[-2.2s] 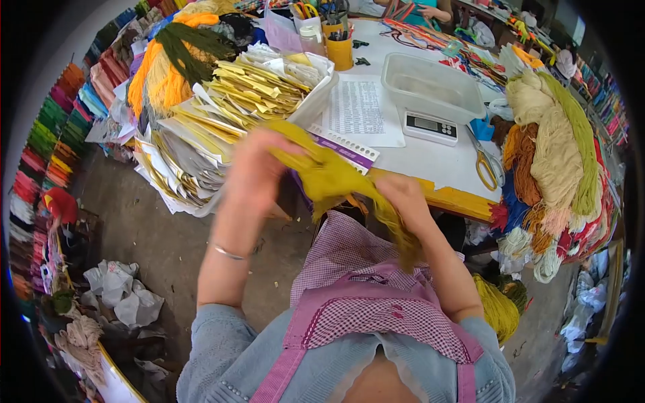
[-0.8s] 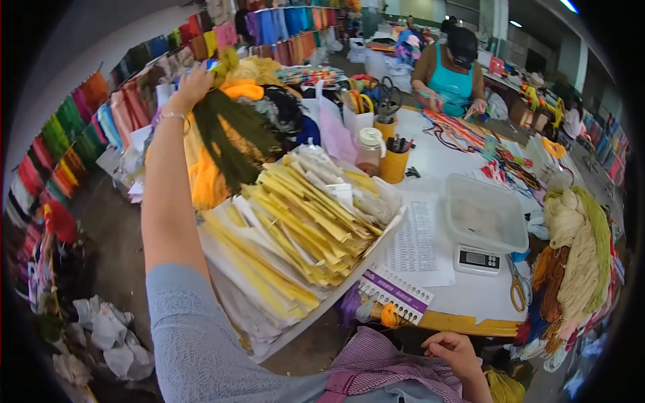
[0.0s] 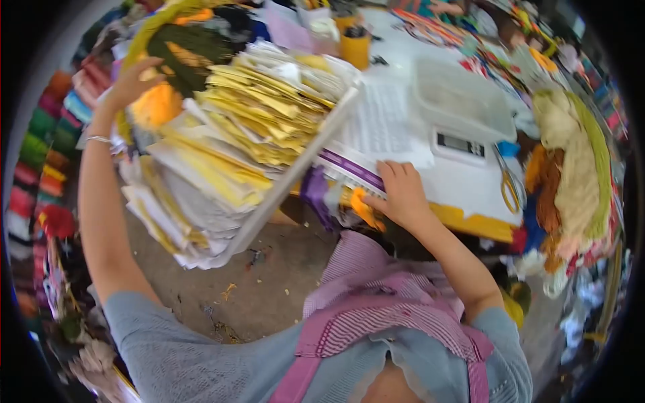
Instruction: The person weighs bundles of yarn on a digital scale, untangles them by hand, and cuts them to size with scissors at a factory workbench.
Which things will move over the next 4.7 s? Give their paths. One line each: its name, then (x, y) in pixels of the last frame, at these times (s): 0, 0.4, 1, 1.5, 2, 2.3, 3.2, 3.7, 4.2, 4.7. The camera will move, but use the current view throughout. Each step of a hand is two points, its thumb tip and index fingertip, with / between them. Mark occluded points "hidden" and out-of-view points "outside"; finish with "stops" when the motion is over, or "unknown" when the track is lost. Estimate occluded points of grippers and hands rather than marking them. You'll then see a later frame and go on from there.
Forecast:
purple and white thread organizer card with threads: (355, 171) (356, 168) (397, 188) (213, 225) (362, 216) (350, 200) (353, 194) (354, 194) (356, 192) (361, 191)
left hand: (160, 79)/(160, 60) (173, 72)/(173, 59) (380, 222)/(370, 181) (189, 219)/(191, 195) (341, 216)/(336, 203) (335, 199)/(334, 196) (329, 192)/(339, 207) (334, 194)/(337, 212) (339, 197)/(342, 213) (337, 203)/(340, 220)
right hand: (370, 199)/(382, 169) (386, 202)/(388, 199) (431, 215)/(419, 204) (334, 296)/(319, 272) (402, 189)/(399, 163) (376, 222)/(381, 185) (368, 192)/(377, 161) (375, 195)/(379, 159) (380, 190)/(377, 161) (389, 178)/(393, 155)

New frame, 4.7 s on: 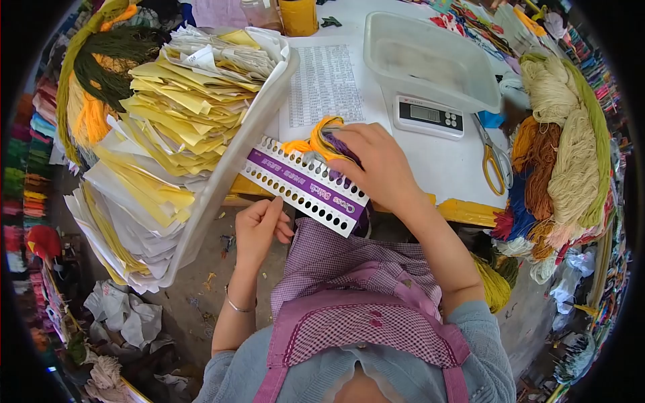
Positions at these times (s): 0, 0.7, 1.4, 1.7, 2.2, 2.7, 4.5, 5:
purple and white thread organizer card with threads: (305, 184) (302, 183) (306, 182) (307, 180) (310, 177) (316, 179) (327, 204) (327, 204)
light green yarn skein: (597, 131) (597, 131) (597, 131) (597, 131) (597, 131) (582, 90) (484, 244) (454, 263)
left hand: (279, 200)/(286, 219) (322, 177)/(322, 161) (333, 175)/(326, 151) (335, 174)/(328, 146) (318, 172)/(318, 148) (282, 189)/(291, 175) (516, 277)/(562, 243) (453, 224)/(494, 175)
right hand: (336, 167)/(340, 137) (321, 141)/(323, 117) (313, 136)/(319, 113) (321, 133)/(331, 110) (434, 157)/(442, 123) (589, 103)/(597, 107) (433, 281)/(448, 260) (511, 277)/(536, 257)

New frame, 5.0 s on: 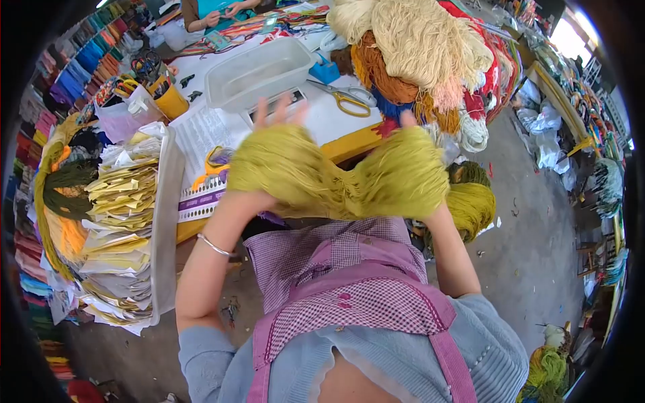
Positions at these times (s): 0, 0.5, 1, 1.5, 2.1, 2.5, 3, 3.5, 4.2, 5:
light green yarn skein: (343, 181) (357, 183) (335, 184) (298, 172) (315, 177) (301, 160) (307, 151) (329, 146) (324, 154) (329, 166)
gold-handled scissors: (343, 97) (343, 97) (338, 96) (367, 122) (335, 122) (361, 157) (332, 201) (338, 171) (350, 177) (362, 174)
left hand: (289, 150)/(279, 99) (347, 194)/(332, 131) (278, 142)/(321, 124) (212, 131)/(265, 107) (283, 130)/(305, 107) (252, 100)/(281, 88) (296, 94)/(284, 74) (318, 134)/(323, 121) (324, 136)/(343, 141) (328, 136)/(342, 141)
right hand: (406, 152)/(416, 120) (432, 192)/(434, 166) (350, 103)/(353, 98) (380, 136)/(380, 133) (322, 149)/(336, 143) (348, 185)/(351, 165) (369, 189)/(310, 233) (368, 169)/(318, 196) (355, 182)/(345, 209) (372, 175)/(363, 213)

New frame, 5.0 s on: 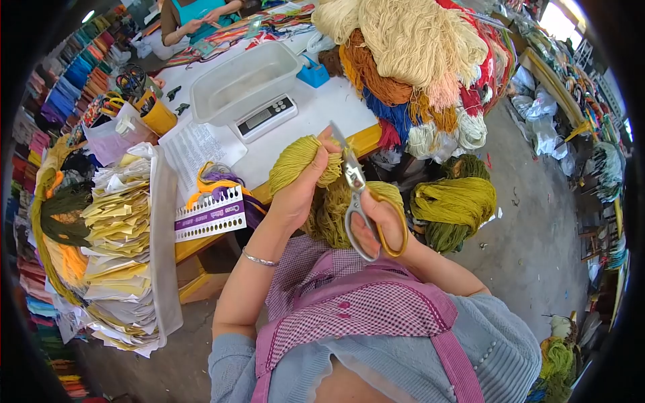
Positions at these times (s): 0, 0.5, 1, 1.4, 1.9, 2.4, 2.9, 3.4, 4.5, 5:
light green yarn skein: (322, 181) (356, 200) (321, 187) (316, 185) (323, 188) (357, 172) (394, 176) (318, 184) (259, 289) (257, 294)
gold-handled scissors: (358, 184) (358, 155) (388, 170) (363, 217) (365, 212) (419, 143) (566, 152) (392, 196) (325, 236) (289, 251)
left hand: (320, 149)/(335, 152) (411, 260)/(411, 261) (260, 148)/(301, 121) (263, 147)/(305, 123) (276, 149)/(319, 128) (406, 200)/(373, 125) (346, 199)/(319, 126) (353, 195)/(315, 122) (186, 337)/(187, 315) (195, 338)/(192, 321)
right hand: (368, 188)/(361, 227) (375, 166)/(335, 172) (384, 191)/(377, 186) (382, 229)/(376, 243) (378, 229)/(378, 238) (393, 191)/(390, 145) (540, 167)/(532, 144) (405, 217)/(389, 221) (337, 250)/(345, 242) (293, 253)/(314, 255)

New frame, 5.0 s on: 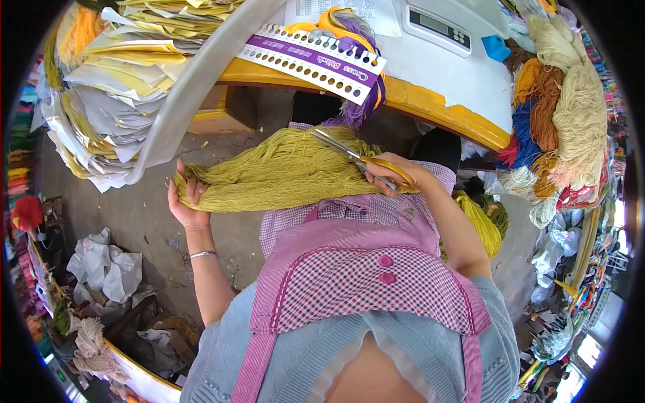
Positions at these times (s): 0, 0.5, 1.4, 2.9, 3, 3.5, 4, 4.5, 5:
light green yarn skein: (287, 176) (284, 175) (304, 165) (383, 188) (398, 202) (412, 179) (389, 184) (368, 165) (377, 168)
gold-handled scissors: (363, 161) (358, 158) (504, 121) (494, 84) stops
left hand: (171, 182)/(181, 159) (173, 180)/(182, 159) (197, 169)/(224, 147) (290, 225)/(294, 209) (339, 199)/(341, 201) (402, 174)/(402, 181) (241, 152)/(226, 140) (227, 148)/(227, 142) (280, 174)/(277, 176)
right hand: (365, 166)/(374, 181) (357, 161)/(370, 181) (492, 130)/(500, 149) (532, 240)/(535, 213) (525, 227)/(526, 208) (529, 214)/(529, 201) (527, 216)/(525, 204) (531, 212)/(529, 199) (499, 213)/(497, 205)

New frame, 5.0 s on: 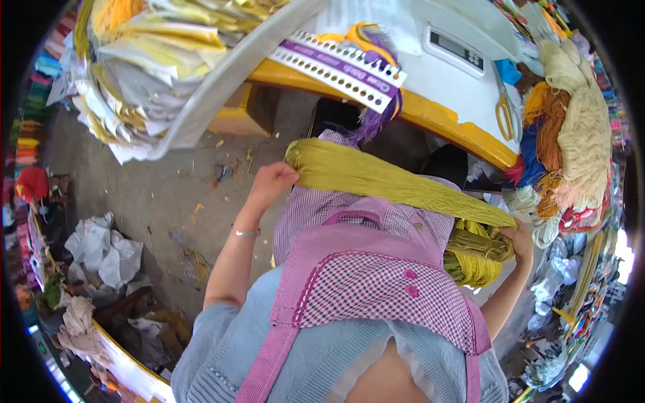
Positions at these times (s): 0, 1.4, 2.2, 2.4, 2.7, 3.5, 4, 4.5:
purple and white thread organizer card with threads: (340, 66) (340, 66) (340, 66) (340, 66) (340, 66) (350, 76) stops
light green yarn skein: (388, 181) (377, 190) (370, 185) stops
thin bunch of green yarn strands: hidden hidden (407, 194) (432, 126) (539, 129) (313, 60) (294, 54) (297, 59)
left hand: (295, 177)/(292, 178) (288, 169)/(291, 158) (406, 218)/(419, 196) (350, 124)/(355, 133) (294, 98)/(278, 71) (290, 61)/(288, 64) (289, 56)/(296, 54) (286, 64)/(293, 63)
right hand: (503, 232)/(501, 225) (401, 191)/(400, 187) (418, 195)/(422, 194) (517, 135)/(520, 134) unknown

